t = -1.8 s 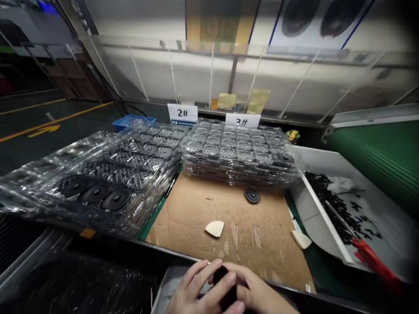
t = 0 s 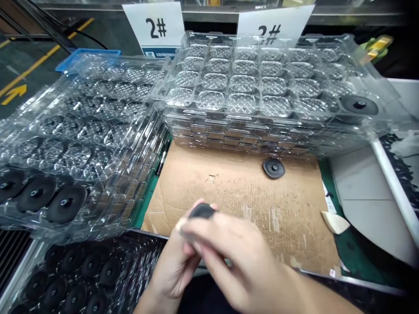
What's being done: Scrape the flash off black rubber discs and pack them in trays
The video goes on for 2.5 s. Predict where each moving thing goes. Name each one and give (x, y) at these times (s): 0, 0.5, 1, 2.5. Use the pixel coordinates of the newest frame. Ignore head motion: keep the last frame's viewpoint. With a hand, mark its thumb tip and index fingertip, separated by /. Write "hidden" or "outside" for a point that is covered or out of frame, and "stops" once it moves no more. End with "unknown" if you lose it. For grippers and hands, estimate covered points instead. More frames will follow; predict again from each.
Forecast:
black rubber disc: (202, 218) (207, 237) (204, 237) (189, 231)
cream wedge-shaped scraper pad: (183, 225) (228, 238) (187, 262) (229, 236)
left hand: (199, 235)/(202, 204) (195, 253)/(203, 210) (206, 254)/(217, 218) (180, 240)/(177, 212)
right hand: (208, 244)/(186, 230) (235, 245)/(214, 235) (222, 252)/(195, 248) (239, 234)/(228, 226)

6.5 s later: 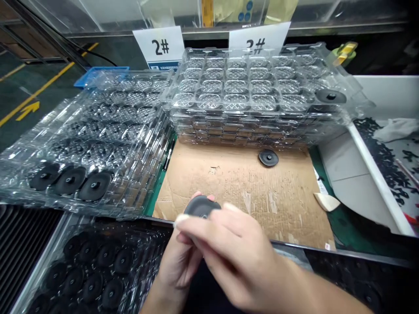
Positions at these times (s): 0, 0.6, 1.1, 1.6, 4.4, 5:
black rubber disc: (202, 213) (203, 226) (210, 230) (230, 225) (217, 223) (229, 211)
cream wedge-shaped scraper pad: (183, 220) (240, 214) (241, 220) (233, 219) (237, 184) (215, 211)
left hand: (195, 219)/(201, 199) (179, 236)/(201, 202) (190, 238)/(207, 204) (222, 227)/(219, 200) (203, 223)/(207, 195) (219, 216)/(219, 195)
right hand: (209, 242)/(187, 223) (243, 212)/(235, 203) (247, 218)/(238, 209) (268, 226)/(246, 209) (254, 200)/(234, 192) (242, 237)/(221, 218)

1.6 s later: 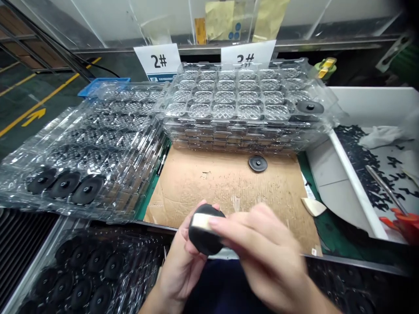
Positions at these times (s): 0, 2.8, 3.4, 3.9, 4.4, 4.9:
black rubber disc: (208, 230) (196, 227) (207, 216) (191, 223) (188, 225) (181, 229)
cream wedge-shaped scraper pad: (204, 222) (216, 191) (188, 216) (209, 222) (163, 229) (209, 203)
left hand: (199, 231)/(201, 206) (181, 227)/(190, 202) (196, 221)/(201, 202) (184, 235)/(190, 203) (181, 233)/(196, 214) (163, 234)/(187, 209)
right hand: (237, 230)/(213, 213) (230, 206)/(211, 198) (210, 239)/(192, 221) (221, 231)/(203, 217) (182, 238)/(163, 237) (217, 206)/(209, 198)

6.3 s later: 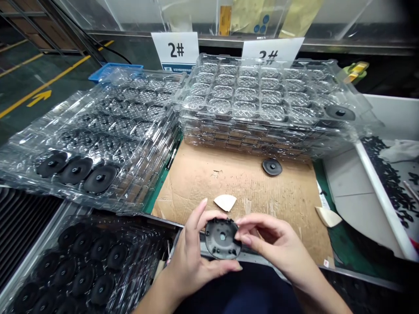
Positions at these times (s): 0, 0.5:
black rubber disc: (223, 238) (224, 255)
left hand: (234, 265)/(203, 202) (241, 295)/(219, 208)
right hand: (241, 240)/(236, 225) (241, 271)/(244, 262)

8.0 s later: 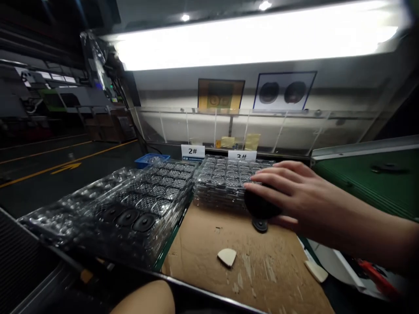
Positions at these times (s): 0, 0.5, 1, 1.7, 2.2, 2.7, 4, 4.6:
black rubber disc: (262, 200) (244, 246) (239, 224) (230, 218) stops
right hand: (266, 217)/(244, 187) (247, 255)/(238, 240) (238, 232)/(235, 217) (229, 224)/(228, 211) stops

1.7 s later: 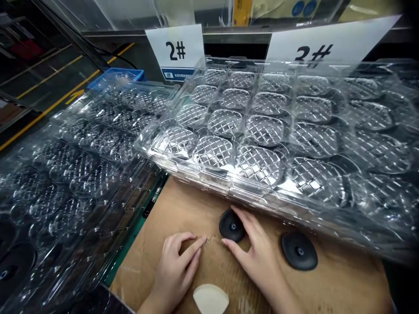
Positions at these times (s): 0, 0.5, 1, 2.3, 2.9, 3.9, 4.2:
left hand: (194, 252)/(205, 237) (195, 252)/(204, 244) (200, 250)/(209, 235) (202, 259)/(204, 244) (202, 256)/(203, 242) (203, 255)/(208, 236) (208, 256)/(209, 230)

